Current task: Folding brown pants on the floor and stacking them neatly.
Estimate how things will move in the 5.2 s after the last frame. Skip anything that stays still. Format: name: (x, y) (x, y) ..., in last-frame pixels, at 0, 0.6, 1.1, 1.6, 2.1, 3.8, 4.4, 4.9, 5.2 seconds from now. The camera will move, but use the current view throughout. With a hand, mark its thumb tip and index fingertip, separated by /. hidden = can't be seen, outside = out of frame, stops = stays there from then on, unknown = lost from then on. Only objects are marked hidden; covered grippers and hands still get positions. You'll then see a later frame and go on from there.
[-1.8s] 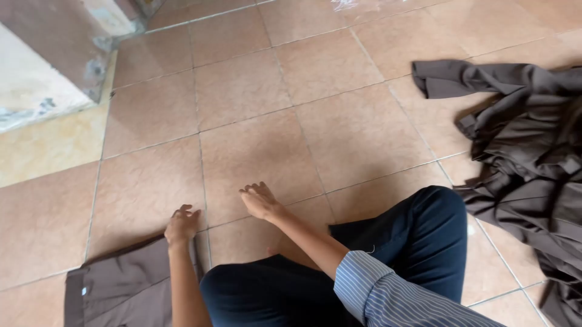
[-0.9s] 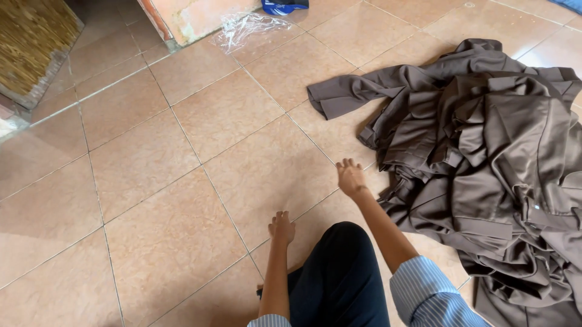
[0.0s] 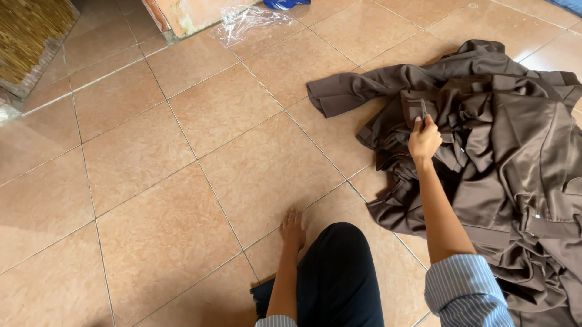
brown pants: (436, 136) (372, 159) (340, 177) (314, 188) (304, 215) (238, 231) (238, 231) (227, 234) (237, 233)
crumpled brown shirt: (523, 168) (523, 168) (523, 168) (523, 168) (523, 168) (425, 197) (422, 216) (419, 231) (419, 231)
left hand: (305, 231)/(299, 211) (315, 187)/(306, 176) (266, 178)/(256, 175) (215, 212)/(223, 216) (218, 237)/(221, 242) (76, 264)/(67, 258) (81, 263)/(66, 256) (102, 243)/(92, 241) (71, 265)/(64, 264)
right hand: (421, 117)/(419, 126) (282, 165)/(283, 155) (287, 205)/(281, 175) (257, 189)/(257, 186) (256, 285)/(247, 257) (379, 205)/(390, 187) unknown

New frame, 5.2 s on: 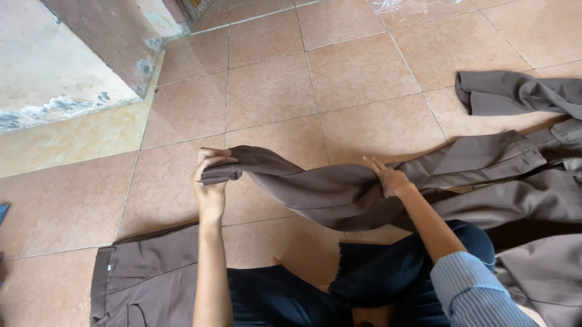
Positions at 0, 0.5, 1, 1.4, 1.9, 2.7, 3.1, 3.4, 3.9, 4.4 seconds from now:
brown pants: (350, 193) (339, 133) (374, 173) (382, 175) (378, 175) (369, 172) (360, 176) (351, 176) stops
left hand: (242, 164)/(237, 161) (207, 155)/(202, 142) (266, 211)/(271, 202) (278, 197)/(272, 183) (282, 214)/(280, 204) (272, 202)/(281, 191) (239, 195)/(246, 188) (229, 194)/(230, 183) (222, 193)/(219, 182) (219, 188)/(219, 179)
right hand: (392, 193)/(368, 159) (497, 71)/(500, 54) (438, 197)/(434, 180) (287, 204)/(290, 183) (311, 175)/(312, 170) (286, 203)/(280, 195) (372, 184)/(366, 173) (391, 161)/(390, 153) (371, 196)/(367, 187) (401, 172)/(398, 171)

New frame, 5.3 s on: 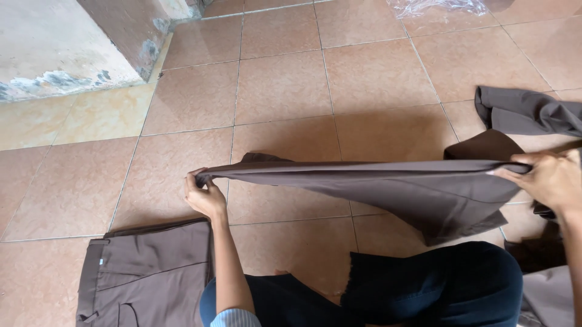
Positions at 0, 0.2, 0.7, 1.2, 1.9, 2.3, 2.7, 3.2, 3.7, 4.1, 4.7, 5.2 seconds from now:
brown pants: (382, 183) (376, 181) (361, 88) (341, 169) (339, 180) (353, 182) (354, 180) (364, 171) (372, 180) (367, 181) (358, 177) (358, 177)
left hand: (209, 181)/(205, 171) (207, 164)/(208, 151) (197, 111)/(188, 99) (229, 214)/(226, 207) (315, 205)/(297, 196) (314, 205)/(296, 197) (314, 205)/(296, 197) (314, 204)/(296, 196) (309, 201)/(292, 200) (257, 195)/(242, 184) (242, 199)/(227, 186) (263, 191)/(245, 186)
right hand: (497, 174)/(522, 155) (511, 168)/(526, 161) (528, 88)/(532, 63) (450, 186)/(449, 178) (421, 176)/(428, 175) (479, 175)/(502, 194) (490, 155)/(492, 166) (501, 141)/(525, 125) (514, 180)/(541, 195) (511, 189)/(509, 186) (512, 183)/(538, 170) (470, 157)/(488, 146)

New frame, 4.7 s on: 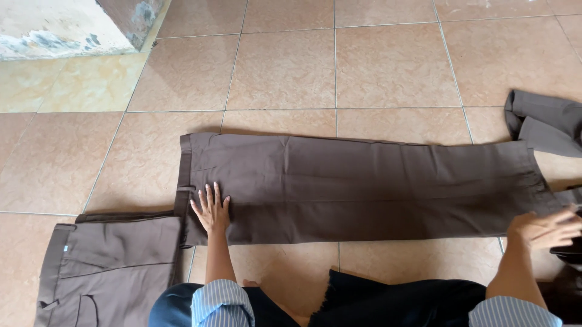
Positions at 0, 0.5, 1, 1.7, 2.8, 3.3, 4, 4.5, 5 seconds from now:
brown pants: (359, 189) (359, 189) (359, 189) (359, 189) (354, 199) (343, 202) (350, 204) (344, 209) (349, 201)
left hand: (229, 198)/(214, 183) (250, 194)/(232, 186) (251, 194)/(235, 186) (254, 194)/(237, 187) (183, 240)/(188, 244) (199, 254)/(198, 251) (208, 215)/(197, 223) (175, 209)/(188, 205) (183, 214)/(149, 218)
right hand: (536, 217)/(572, 208) (491, 180)/(516, 169) (464, 160)/(479, 151) (345, 198)/(345, 180) (287, 227)/(290, 205) (218, 239)/(220, 238) (200, 241)/(197, 220) (193, 204)/(194, 186) (254, 250)/(245, 225)

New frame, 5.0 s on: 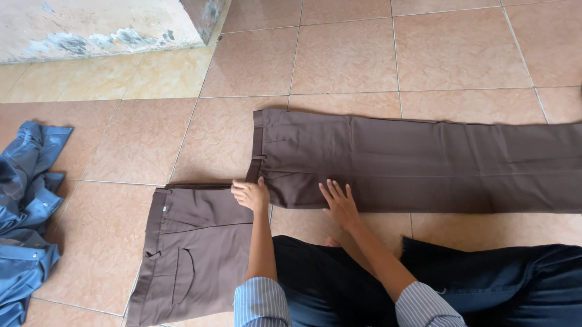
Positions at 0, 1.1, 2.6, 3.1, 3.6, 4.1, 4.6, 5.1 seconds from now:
left hand: (262, 178)/(235, 181) (361, 185)/(338, 175) (360, 186)/(337, 172) (358, 184)/(337, 172) (357, 184)/(340, 172) stops
right hand: (328, 208)/(320, 184) (436, 151)/(439, 136) (392, 150)/(385, 137) (398, 158)/(391, 142) (440, 144)/(438, 128) (442, 150)/(439, 133) (523, 136)/(536, 123) (516, 153)/(524, 136)

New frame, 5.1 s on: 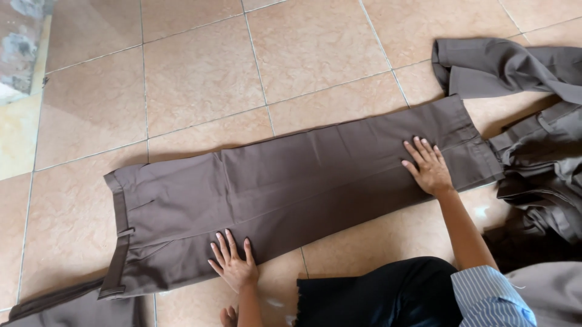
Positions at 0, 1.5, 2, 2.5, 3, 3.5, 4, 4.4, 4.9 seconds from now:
brown pants: (309, 186) (305, 189) (291, 201) (248, 208) (240, 203) (243, 204) (249, 204) (326, 201) (287, 210)
left hand: (248, 241)/(227, 230) (248, 241)/(226, 230) (248, 243)/(226, 233) (298, 159)/(304, 159) (246, 181)/(236, 171) (246, 200)/(223, 184) (277, 213)/(250, 195) (342, 209)/(326, 189) (287, 171)/(281, 157)
right hand: (405, 163)/(409, 142) (474, 157)/(492, 171) (443, 151)/(451, 142) (305, 189)/(307, 174) (331, 177)/(333, 160) (338, 178)/(353, 160) (356, 158)/(359, 156) (424, 145)/(422, 143) (288, 201)/(282, 187)

